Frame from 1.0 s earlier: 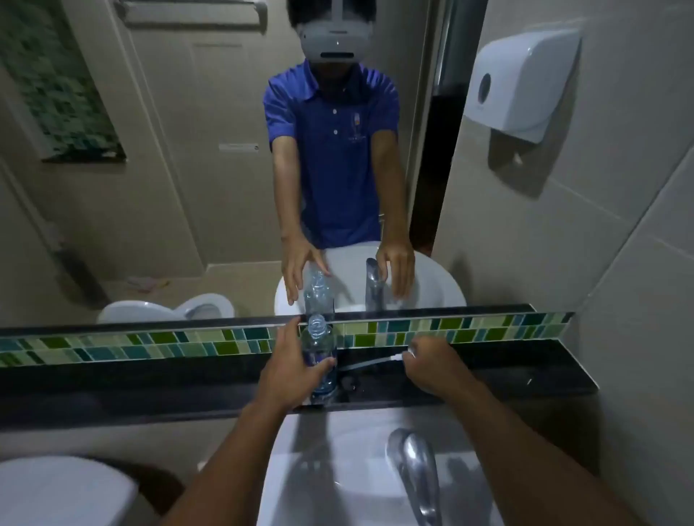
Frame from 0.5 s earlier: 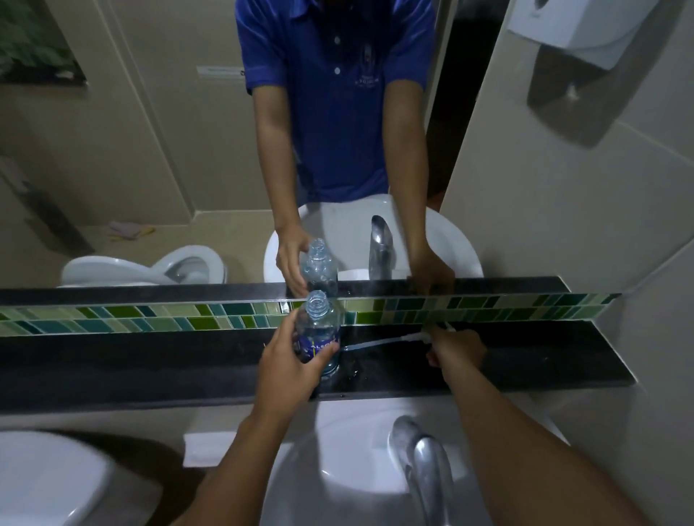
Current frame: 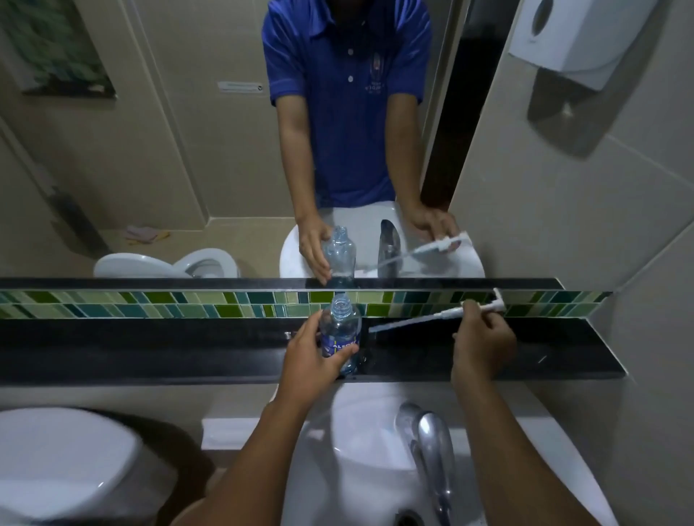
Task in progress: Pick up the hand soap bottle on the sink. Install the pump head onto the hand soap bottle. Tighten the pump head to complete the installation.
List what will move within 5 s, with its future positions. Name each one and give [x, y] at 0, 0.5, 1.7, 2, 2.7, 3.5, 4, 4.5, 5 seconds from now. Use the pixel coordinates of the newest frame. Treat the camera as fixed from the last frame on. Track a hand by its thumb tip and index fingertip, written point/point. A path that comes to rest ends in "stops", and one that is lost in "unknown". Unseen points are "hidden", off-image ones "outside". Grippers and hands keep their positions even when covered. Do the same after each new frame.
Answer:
white pump head with tube: [464, 311] [455, 262] [346, 302] [346, 303] [347, 303] stops
right hand: [468, 301]/[457, 313] [449, 260]/[448, 273] [330, 311]/[346, 286] [335, 312]/[344, 295] [327, 313]/[344, 292] [336, 318]/[349, 279] [338, 314]/[350, 295] [337, 315]/[352, 299] [348, 310]/[352, 291]

